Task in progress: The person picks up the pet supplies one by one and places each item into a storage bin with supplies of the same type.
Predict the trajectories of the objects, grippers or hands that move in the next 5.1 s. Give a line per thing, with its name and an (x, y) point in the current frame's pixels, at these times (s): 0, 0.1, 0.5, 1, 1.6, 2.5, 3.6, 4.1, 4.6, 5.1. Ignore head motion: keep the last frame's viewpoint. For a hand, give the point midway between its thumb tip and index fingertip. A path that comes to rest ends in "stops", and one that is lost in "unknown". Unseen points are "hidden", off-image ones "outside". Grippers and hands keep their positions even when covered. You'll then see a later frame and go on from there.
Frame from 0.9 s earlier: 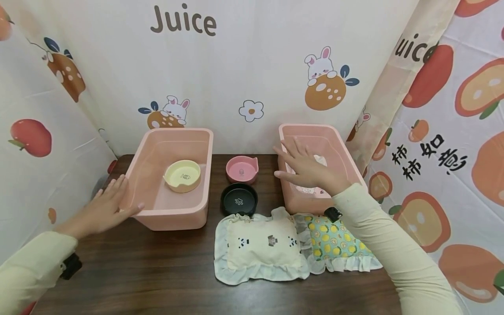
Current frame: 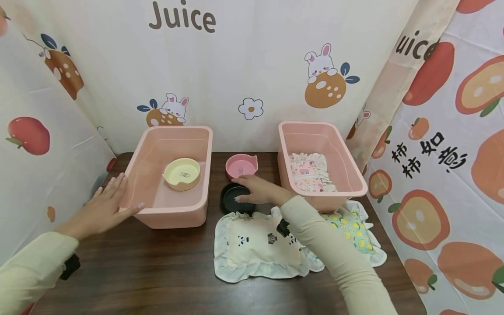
black pet bowl: (237, 198) (237, 198) (237, 198) (238, 197) (239, 197) (243, 191) (214, 154) (181, 158) (172, 179) (173, 191)
right hand: (233, 190) (229, 193) (219, 199) (219, 203) (222, 203) (229, 191) (200, 167) (166, 172) (158, 192) (166, 202)

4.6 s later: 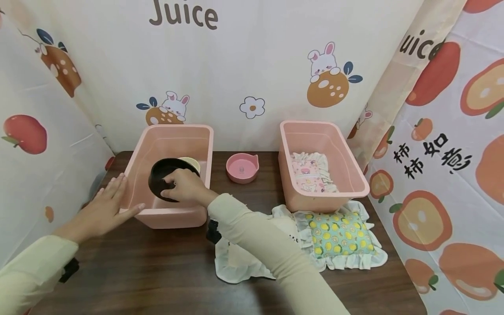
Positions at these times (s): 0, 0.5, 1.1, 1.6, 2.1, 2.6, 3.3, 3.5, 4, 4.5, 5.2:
black pet bowl: (173, 179) (175, 192) (176, 195) (183, 195) (184, 196) (183, 197) stops
right hand: (158, 192) (167, 203) (168, 210) (172, 209) (173, 208) (172, 208) (172, 205) (170, 206) (165, 212) (171, 206) (161, 208)

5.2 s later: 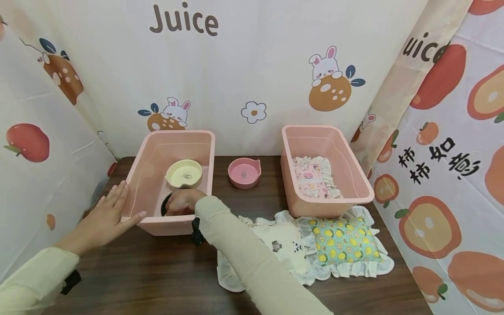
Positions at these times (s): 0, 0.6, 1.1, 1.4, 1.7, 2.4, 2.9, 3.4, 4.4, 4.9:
right hand: (162, 214) (156, 198) (175, 164) (208, 151) (231, 159) (253, 179) (250, 181) (240, 183) (240, 193) (241, 194)

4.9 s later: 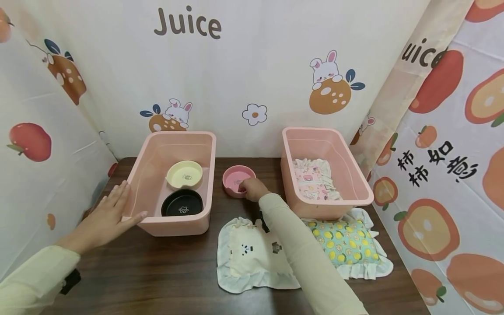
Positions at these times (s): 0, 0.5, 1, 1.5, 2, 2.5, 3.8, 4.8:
pink pet bowl: (239, 180) (239, 181) (240, 176) (240, 166) (232, 148) (205, 147) (173, 192) (177, 200)
right hand: (241, 195) (237, 192) (236, 181) (236, 170) (228, 154) (200, 157) (171, 209) (175, 211)

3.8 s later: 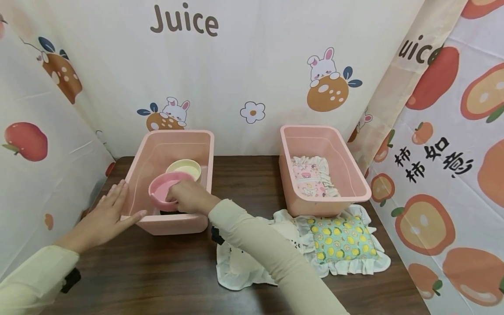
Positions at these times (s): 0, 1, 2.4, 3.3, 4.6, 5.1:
pink pet bowl: (172, 191) (176, 199) (179, 202) (192, 205) stops
right hand: (169, 207) (173, 209) (175, 212) (169, 193) (268, 200) (289, 232)

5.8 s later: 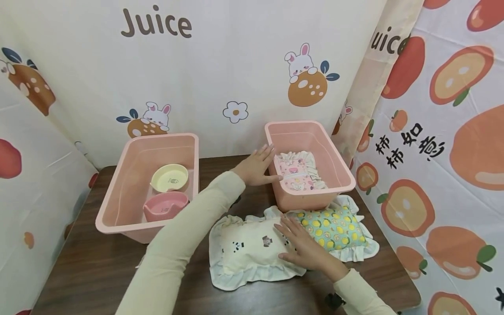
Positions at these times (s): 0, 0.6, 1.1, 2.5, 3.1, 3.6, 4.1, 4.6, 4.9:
cream ruffled pillow with animal print: (257, 247) (257, 247) (257, 247) (259, 245) (265, 244) (282, 242) (314, 237) (346, 230) (359, 212)
right hand: (278, 242) (278, 243) (275, 242) (259, 240) (269, 236) (289, 236) (322, 233) (355, 227) (372, 211)

